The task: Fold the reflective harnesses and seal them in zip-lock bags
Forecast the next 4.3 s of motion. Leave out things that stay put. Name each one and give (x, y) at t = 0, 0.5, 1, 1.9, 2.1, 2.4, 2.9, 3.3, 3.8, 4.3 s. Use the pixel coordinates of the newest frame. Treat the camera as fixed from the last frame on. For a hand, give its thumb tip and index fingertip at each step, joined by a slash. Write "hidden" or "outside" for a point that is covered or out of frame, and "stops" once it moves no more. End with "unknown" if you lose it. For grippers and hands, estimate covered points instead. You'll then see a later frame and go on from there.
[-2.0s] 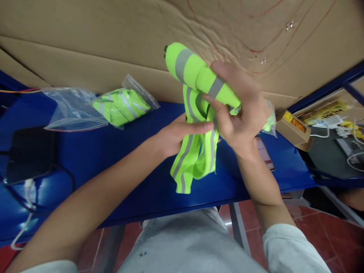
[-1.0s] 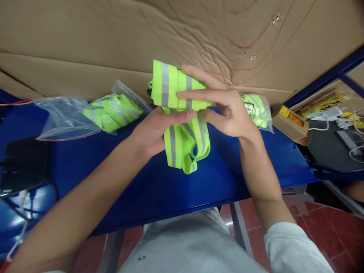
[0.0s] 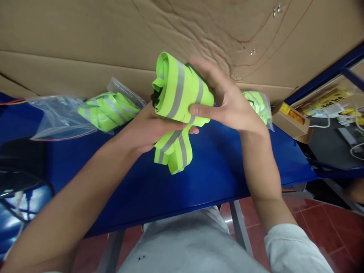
neon green reflective harness: (180, 102) (187, 98) (163, 87) (181, 89) (167, 90) (152, 85) (176, 98) (202, 136) (194, 144) (198, 146)
clear zip-lock bag: (59, 119) (59, 119) (59, 119) (59, 119) (59, 119) (59, 119) (59, 119) (53, 115) (58, 102) (157, 151)
left hand: (196, 123)/(194, 107) (198, 120)/(202, 113) (162, 79)/(174, 52) (165, 93)/(181, 82) (145, 61)/(178, 70) (155, 75)/(163, 71) unknown
right hand: (188, 110)/(182, 66) (197, 95)/(186, 63) (188, 99)/(152, 79) (190, 95)/(173, 74) (180, 102)/(157, 87) (164, 122)/(149, 87) (173, 101)/(171, 89) (200, 131)/(204, 127) (193, 144)/(193, 138) (197, 138)/(194, 137)

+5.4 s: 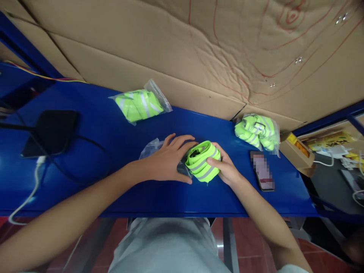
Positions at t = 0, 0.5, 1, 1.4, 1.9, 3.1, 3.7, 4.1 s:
neon green reflective harness: (203, 161) (208, 157) (207, 160) (205, 160) (204, 172) (210, 168) (207, 159) (201, 159)
clear zip-lock bag: (165, 157) (169, 160) (168, 158) (168, 156) (172, 157) hidden (176, 147) (164, 146)
left hand: (191, 182)/(200, 143) (193, 183)/(197, 146) (194, 173)/(194, 139) (192, 171)/(198, 138) (189, 182)/(196, 143) unknown
right hand: (206, 159)/(206, 148) (208, 152)/(210, 143) (206, 153)/(211, 150) (204, 155)/(205, 145) (200, 166)/(199, 160) (215, 173)/(206, 167) (206, 164)/(194, 163) (205, 166)/(195, 157)

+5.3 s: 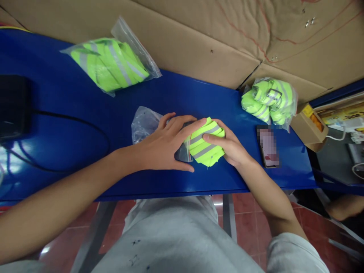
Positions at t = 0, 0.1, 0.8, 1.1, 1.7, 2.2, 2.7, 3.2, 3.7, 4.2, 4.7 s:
neon green reflective harness: (206, 142) (205, 144) (199, 157) (202, 155) (200, 150) (195, 151) (198, 146) (201, 146) (198, 141) (194, 136) (185, 163)
clear zip-lock bag: (160, 135) (160, 137) (159, 138) (162, 138) (155, 139) (152, 136) (152, 136) (163, 141) (168, 139) (174, 143) (179, 166)
left hand: (190, 168)/(203, 120) (190, 170)/(203, 119) (189, 157)/(210, 130) (190, 155)/(214, 133) (188, 158)/(205, 127) (186, 151)/(205, 122) (189, 152)/(210, 123) (197, 156)/(211, 120) (206, 163)/(208, 97) (210, 152)/(210, 97) (216, 176)/(222, 130)
right hand: (202, 137)/(203, 126) (201, 139)/(205, 126) (198, 140)/(199, 142) (200, 141)/(204, 138) (194, 144)/(198, 134) (196, 149)/(187, 136) (191, 149)/(197, 132) (198, 146)/(198, 138) (202, 167)/(199, 129) (206, 163)/(205, 125) (202, 160)/(198, 162)

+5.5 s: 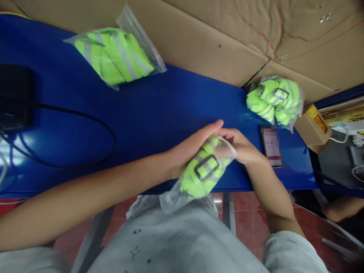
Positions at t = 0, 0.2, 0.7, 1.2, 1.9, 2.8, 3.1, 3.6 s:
neon green reflective harness: (204, 168) (195, 153) (180, 161) (181, 157) (189, 142) (190, 152) (192, 158) (192, 163)
clear zip-lock bag: (198, 173) (188, 158) (183, 161) (184, 155) (190, 139) (191, 149) (192, 154) (191, 160)
left hand: (227, 122)/(230, 141) (218, 139)/(210, 113) (209, 157)/(212, 123) (211, 138)/(207, 140) (189, 105)/(197, 112) (192, 112)/(200, 119) (197, 117)/(204, 123) (203, 125)/(206, 127)
right hand: (210, 155)/(209, 146) (207, 146)/(208, 140) (209, 140)/(200, 147) (218, 149)/(206, 128) (221, 127)/(220, 130) (214, 135)/(216, 137) (212, 137)/(215, 140) (207, 139)/(211, 142)

